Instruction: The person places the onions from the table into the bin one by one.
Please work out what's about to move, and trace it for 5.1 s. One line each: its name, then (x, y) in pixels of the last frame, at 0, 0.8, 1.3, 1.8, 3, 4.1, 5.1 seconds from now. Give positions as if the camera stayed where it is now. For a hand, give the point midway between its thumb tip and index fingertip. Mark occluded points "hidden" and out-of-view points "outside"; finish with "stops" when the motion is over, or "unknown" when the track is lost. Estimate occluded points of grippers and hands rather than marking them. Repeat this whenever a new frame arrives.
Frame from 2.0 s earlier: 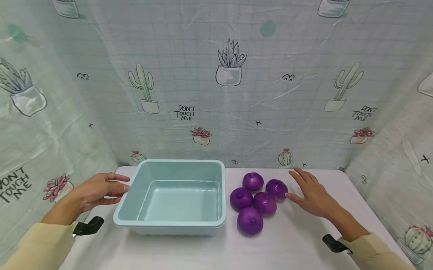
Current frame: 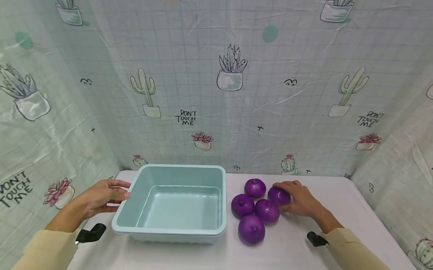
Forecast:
purple onion: (279, 196) (283, 194) (276, 185) (256, 182) (199, 180) (162, 180) (158, 192)
right hand: (275, 198) (280, 194) (272, 187) (252, 185) (194, 183) (159, 183) (155, 194)

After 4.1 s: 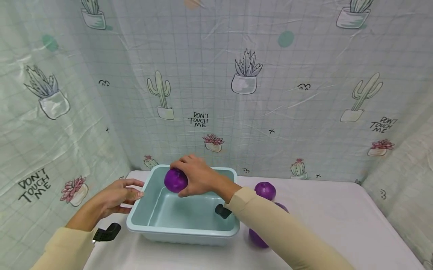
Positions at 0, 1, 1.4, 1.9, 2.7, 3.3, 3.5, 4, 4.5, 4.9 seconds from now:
purple onion: (176, 180) (170, 192) (169, 195) (170, 196) (173, 198) (177, 204) stops
right hand: (172, 183) (167, 194) (166, 197) (168, 199) (169, 197) (191, 184) (212, 186) (273, 210) (274, 216) (271, 213)

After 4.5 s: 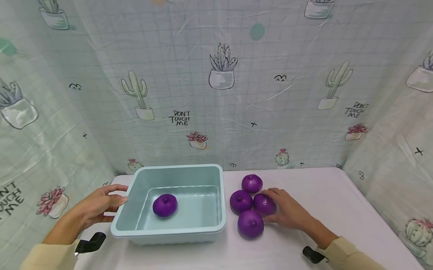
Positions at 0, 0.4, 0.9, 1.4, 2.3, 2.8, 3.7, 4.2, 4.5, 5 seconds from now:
purple onion: (264, 204) (263, 204) (266, 205) (267, 204) (231, 195) (197, 192) (151, 204) (153, 214) (152, 217) (153, 220)
right hand: (261, 208) (258, 206) (260, 208) (262, 207) (225, 200) (190, 198) (145, 209) (147, 219) (147, 221) (148, 224)

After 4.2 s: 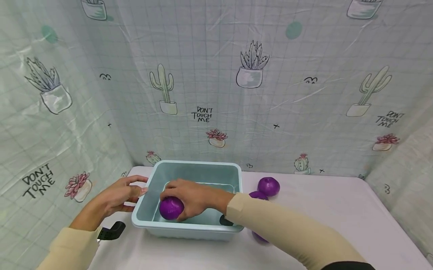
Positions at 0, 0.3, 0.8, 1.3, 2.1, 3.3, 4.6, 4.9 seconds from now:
purple onion: (171, 208) (170, 211) (170, 214) (168, 216) (175, 219) stops
purple onion: (260, 237) (260, 237) (260, 237) (260, 237) (260, 237) (267, 227) stops
right hand: (166, 212) (166, 215) (166, 218) (164, 220) (196, 197) (260, 227) stops

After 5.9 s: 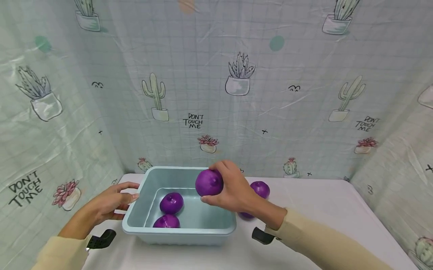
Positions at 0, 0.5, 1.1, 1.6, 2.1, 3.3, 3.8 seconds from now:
purple onion: (209, 184) (190, 174) (187, 180) (187, 189) (187, 194) (198, 204) (198, 204)
right hand: (204, 187) (186, 177) (184, 184) (185, 193) (185, 196) (188, 197) (200, 183)

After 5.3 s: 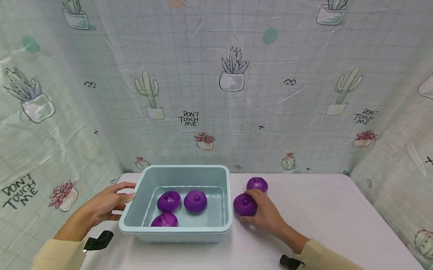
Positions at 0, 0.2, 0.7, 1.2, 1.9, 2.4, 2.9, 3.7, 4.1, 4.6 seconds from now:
purple onion: (245, 205) (247, 207) (249, 207) (224, 202) (188, 193) (179, 192) (183, 204) (186, 215) (186, 217) (195, 219)
right hand: (242, 207) (244, 208) (243, 208) (218, 205) (183, 197) (175, 196) (180, 209) (182, 220) (182, 220) (189, 200)

